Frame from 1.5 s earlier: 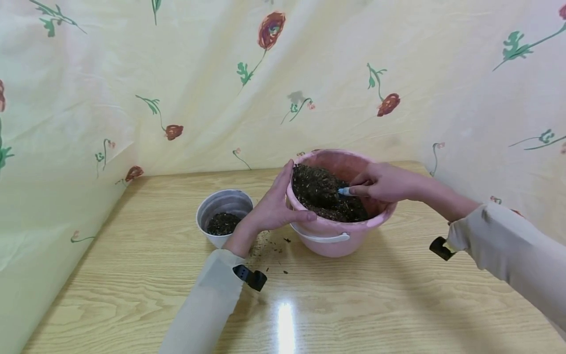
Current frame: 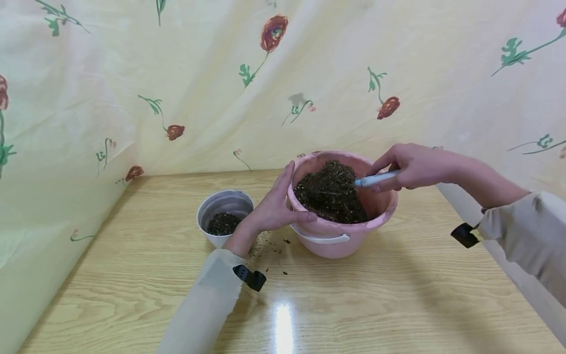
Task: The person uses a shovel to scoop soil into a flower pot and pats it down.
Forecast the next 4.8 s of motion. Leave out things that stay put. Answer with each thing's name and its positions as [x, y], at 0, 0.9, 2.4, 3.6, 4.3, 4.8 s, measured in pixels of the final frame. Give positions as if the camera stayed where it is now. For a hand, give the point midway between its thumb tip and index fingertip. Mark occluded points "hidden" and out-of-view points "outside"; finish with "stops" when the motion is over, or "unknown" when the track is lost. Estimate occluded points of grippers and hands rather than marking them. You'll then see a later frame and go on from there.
small light-blue hand shovel: [356, 183] [347, 183] [294, 179] [261, 183] [253, 190] [250, 195]
left hand: [313, 187] [306, 187] [266, 197] [235, 203] unknown
right hand: [379, 190] [371, 190] [312, 181] [280, 186] [271, 192] [268, 196]

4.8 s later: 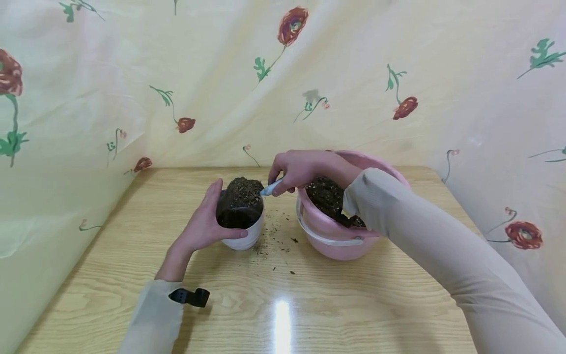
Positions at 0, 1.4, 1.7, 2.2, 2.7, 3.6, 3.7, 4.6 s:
small light-blue hand shovel: [263, 193] [260, 196] [264, 189] [276, 186] [288, 186] [299, 187] [302, 185] [338, 179]
right hand: [281, 195] [278, 196] [282, 191] [296, 187] [310, 186] [325, 187] [327, 185] [371, 183]

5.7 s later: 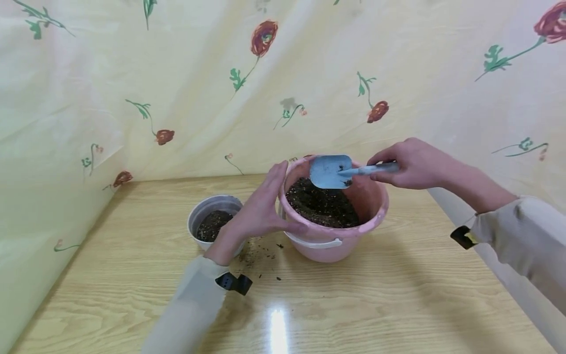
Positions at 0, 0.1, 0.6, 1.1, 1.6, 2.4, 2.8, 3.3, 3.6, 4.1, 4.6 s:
small light-blue hand shovel: [349, 172] [350, 173] [344, 174] [344, 177] [346, 172] [322, 180] [319, 186] [321, 198] [327, 204] [329, 206] [326, 201]
left hand: [306, 194] [312, 194] [320, 194] [321, 194] [320, 194] [319, 192] [313, 192] stops
right hand: [378, 176] [378, 176] [371, 177] [371, 174] [370, 170] [343, 176] [343, 181] [345, 193] [351, 199] [350, 201] [349, 196]

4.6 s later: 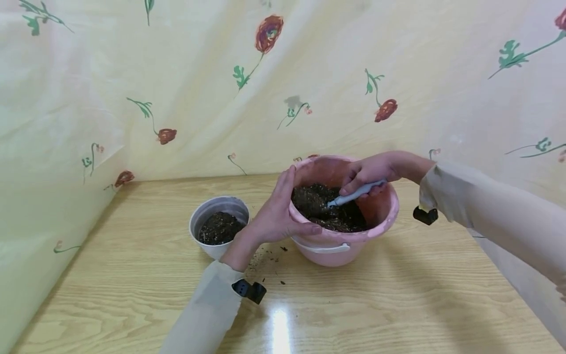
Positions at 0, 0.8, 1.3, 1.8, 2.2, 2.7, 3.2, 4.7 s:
small light-blue hand shovel: [333, 204] [332, 207] [339, 201] [345, 195] [347, 194] [348, 185] [354, 180] [303, 189]
left hand: [317, 194] [317, 195] [317, 195] [323, 195] [316, 194] [301, 197] [287, 190] [250, 203]
right hand: [357, 198] [356, 211] [369, 210] [376, 209] [381, 209] [382, 202] [390, 193] [340, 203]

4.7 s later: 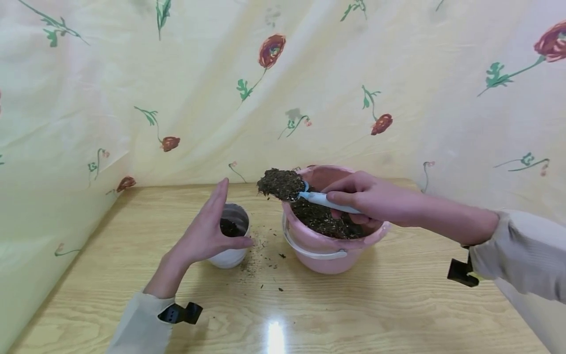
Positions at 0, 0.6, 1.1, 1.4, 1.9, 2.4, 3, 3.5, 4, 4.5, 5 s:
small light-blue hand shovel: [302, 195] [281, 200] [259, 203] [249, 209] [241, 210] [237, 213] [236, 221] [234, 228] [239, 232] [242, 227] [242, 221]
left hand: [250, 208] [240, 214] [230, 215] [226, 218] unknown
right hand: [337, 209] [314, 212] [290, 214] [277, 215] [266, 215] [260, 216] [258, 226] [255, 230] [257, 232] [261, 223] [263, 217]

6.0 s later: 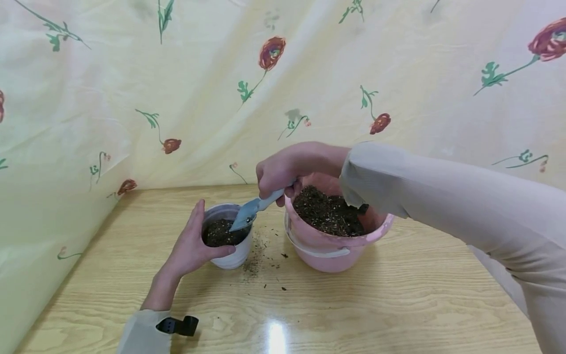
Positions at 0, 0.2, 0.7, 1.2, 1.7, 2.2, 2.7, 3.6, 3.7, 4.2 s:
small light-blue hand shovel: [255, 206] [257, 206] [272, 197] [295, 181] [333, 175] [354, 178] [359, 192] [357, 191] [353, 191] [343, 190]
right hand: [280, 201] [283, 201] [299, 194] [328, 180] [362, 170] [382, 175] [384, 185] [377, 189] [375, 189] [361, 185]

